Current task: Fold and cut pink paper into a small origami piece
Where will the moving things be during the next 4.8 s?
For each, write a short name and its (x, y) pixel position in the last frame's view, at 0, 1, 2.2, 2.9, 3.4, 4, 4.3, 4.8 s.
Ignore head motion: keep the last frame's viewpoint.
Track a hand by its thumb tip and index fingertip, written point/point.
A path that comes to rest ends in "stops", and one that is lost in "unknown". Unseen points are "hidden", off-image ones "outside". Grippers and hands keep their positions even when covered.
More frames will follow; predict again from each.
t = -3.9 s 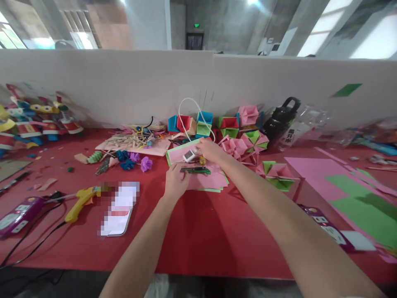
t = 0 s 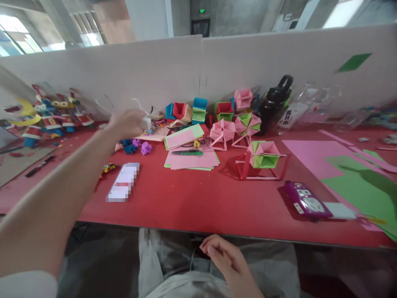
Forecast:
white charger with cable: (148, 123) (149, 153) stops
stack of colored paper strips: (184, 137) (184, 137) (188, 139) (189, 136) (189, 144) (154, 135) (177, 140) (148, 133)
left hand: (144, 133)/(146, 121) (142, 155)/(148, 150) (174, 141)/(170, 138) (178, 156)/(181, 148) (198, 149)/(196, 144) (169, 144)/(167, 139) (181, 150)/(178, 141) (157, 135)/(153, 134)
right hand: (209, 246)/(206, 257) (204, 255)/(201, 269) (196, 131)/(201, 131) (197, 127)/(196, 122) (212, 142)/(218, 114) (196, 145)/(199, 145) (186, 131)/(182, 130) (187, 130)/(197, 134)

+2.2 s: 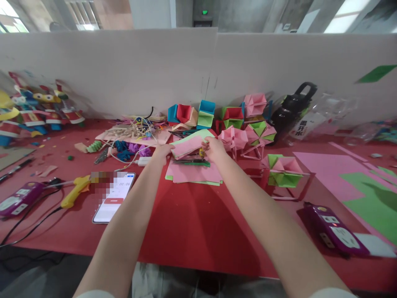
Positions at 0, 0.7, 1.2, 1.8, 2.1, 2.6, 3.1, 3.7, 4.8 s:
stack of colored paper strips: (191, 145) (196, 145) (198, 156) (155, 142) (181, 149) (147, 139) (145, 141) (187, 147) (205, 159)
yellow paper piece: hidden hidden hidden (193, 152) (202, 158) (190, 148) (186, 153) (209, 158) hidden
left hand: (176, 147)/(171, 144) (183, 169)/(186, 159) (211, 166)/(206, 158) (173, 155)/(170, 148) (187, 163)/(183, 151) (159, 143)/(154, 140) (154, 144)/(155, 144) (193, 158)/(189, 152) (217, 171)/(208, 162)
right hand: (203, 138)/(208, 138) (207, 136)/(206, 130) (240, 167)/(248, 128) (202, 155)/(205, 155) (196, 142)/(191, 139) (192, 136)/(203, 142) (196, 150)/(198, 148) (206, 143)/(205, 138) (219, 193)/(216, 185)

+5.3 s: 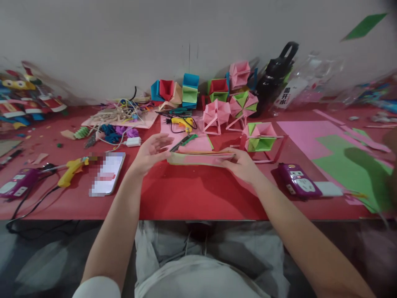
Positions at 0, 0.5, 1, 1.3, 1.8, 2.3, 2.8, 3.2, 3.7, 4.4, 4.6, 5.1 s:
stack of colored paper strips: (200, 157) (198, 162) (197, 158) (197, 162) (197, 163) (204, 149) (203, 140) (199, 127) (196, 148) (206, 136) (211, 139) (195, 137)
left hand: (172, 156)/(169, 138) (167, 142)/(175, 147) (155, 132)/(169, 139) (160, 136)/(169, 147) (164, 135)/(170, 146) (152, 136)/(154, 140) (216, 145)/(215, 144) (208, 151)/(207, 142) (199, 152)/(213, 141) (214, 159)/(219, 150) (213, 162)/(220, 149) (204, 152)/(209, 146)
right hand: (215, 162)/(216, 159) (212, 165)/(212, 157) (212, 162)/(215, 157) (211, 166)/(213, 158) (209, 167)/(210, 159) (218, 159)/(214, 154) (213, 167)/(205, 158) (209, 163)/(208, 150) (202, 174)/(205, 177) (201, 170)/(201, 159) (202, 168)/(203, 155) (212, 162)/(213, 151)

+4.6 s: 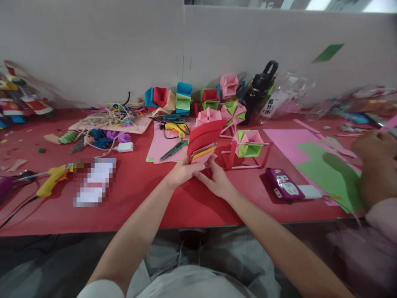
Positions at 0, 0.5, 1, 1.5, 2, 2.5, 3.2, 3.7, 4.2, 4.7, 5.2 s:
stack of colored paper strips: (203, 144) (188, 142) (190, 141) (186, 135) (182, 140) (153, 141) (162, 136) (167, 139) (194, 146) (187, 144) (185, 143)
left hand: (205, 166)/(212, 154) (197, 157)/(201, 150) (196, 164)/(199, 155) (192, 162)/(193, 152) (189, 156)/(190, 150) (165, 142)/(164, 138) (179, 150)/(179, 143) (181, 153)/(183, 145) (198, 159)/(201, 154) (194, 157)/(196, 150) (195, 154)/(194, 147)
right hand: (195, 173)/(196, 159) (204, 166)/(205, 155) (191, 147)/(189, 143) (190, 160)/(181, 149) (199, 162)/(194, 141) (185, 171)/(185, 170) (188, 171)/(186, 169) (192, 165)/(187, 164) (195, 167)/(189, 165) (192, 169)/(190, 172) (200, 160)/(200, 156)

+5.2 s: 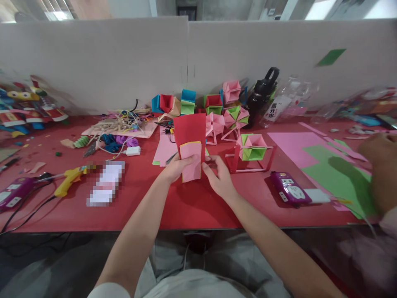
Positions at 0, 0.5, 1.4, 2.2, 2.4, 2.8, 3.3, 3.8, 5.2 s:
stack of colored paper strips: (190, 147) (199, 149) (218, 141) (130, 126) (127, 132) stops
yellow hot glue gun: (180, 132) (180, 132) (180, 132) (180, 132) (180, 132) (180, 132) (180, 132) (177, 131) (174, 105)
green utility knife: (175, 157) (175, 157) (175, 157) (175, 157) (175, 157) (175, 157) (181, 148) (178, 150) (181, 155)
left hand: (199, 157)/(198, 151) (205, 165)/(203, 157) (208, 165)/(206, 167) (139, 127)/(138, 123) (140, 130)/(143, 127) (144, 131)/(147, 131) (182, 157)/(179, 153) (181, 159)/(180, 157) (174, 149)/(171, 140)
right hand: (205, 163)/(204, 159) (205, 168)/(209, 145) (216, 154)/(221, 162) (206, 162)/(202, 161) (205, 164)/(201, 164) (199, 171)/(196, 172) (195, 160)/(193, 158) (177, 145)/(185, 132) (187, 107)/(186, 111)

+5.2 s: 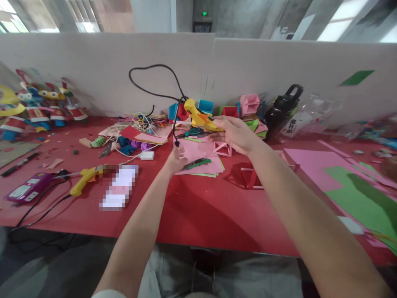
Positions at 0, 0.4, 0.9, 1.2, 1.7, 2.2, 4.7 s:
yellow hot glue gun: (200, 118) (238, 186) (255, 211) (261, 201) (266, 221) (263, 219) (255, 206)
left hand: (188, 159)/(186, 149) (163, 143)/(163, 139) (205, 162)/(210, 176) (257, 227)/(248, 235) (231, 208)/(238, 203) (251, 207)/(245, 211) (253, 234)/(243, 212)
right hand: (211, 120)/(208, 123) (252, 204)/(249, 184) (263, 223)/(255, 202) (274, 216)/(254, 211) outside (287, 233)/(270, 233) (313, 205)/(314, 197)

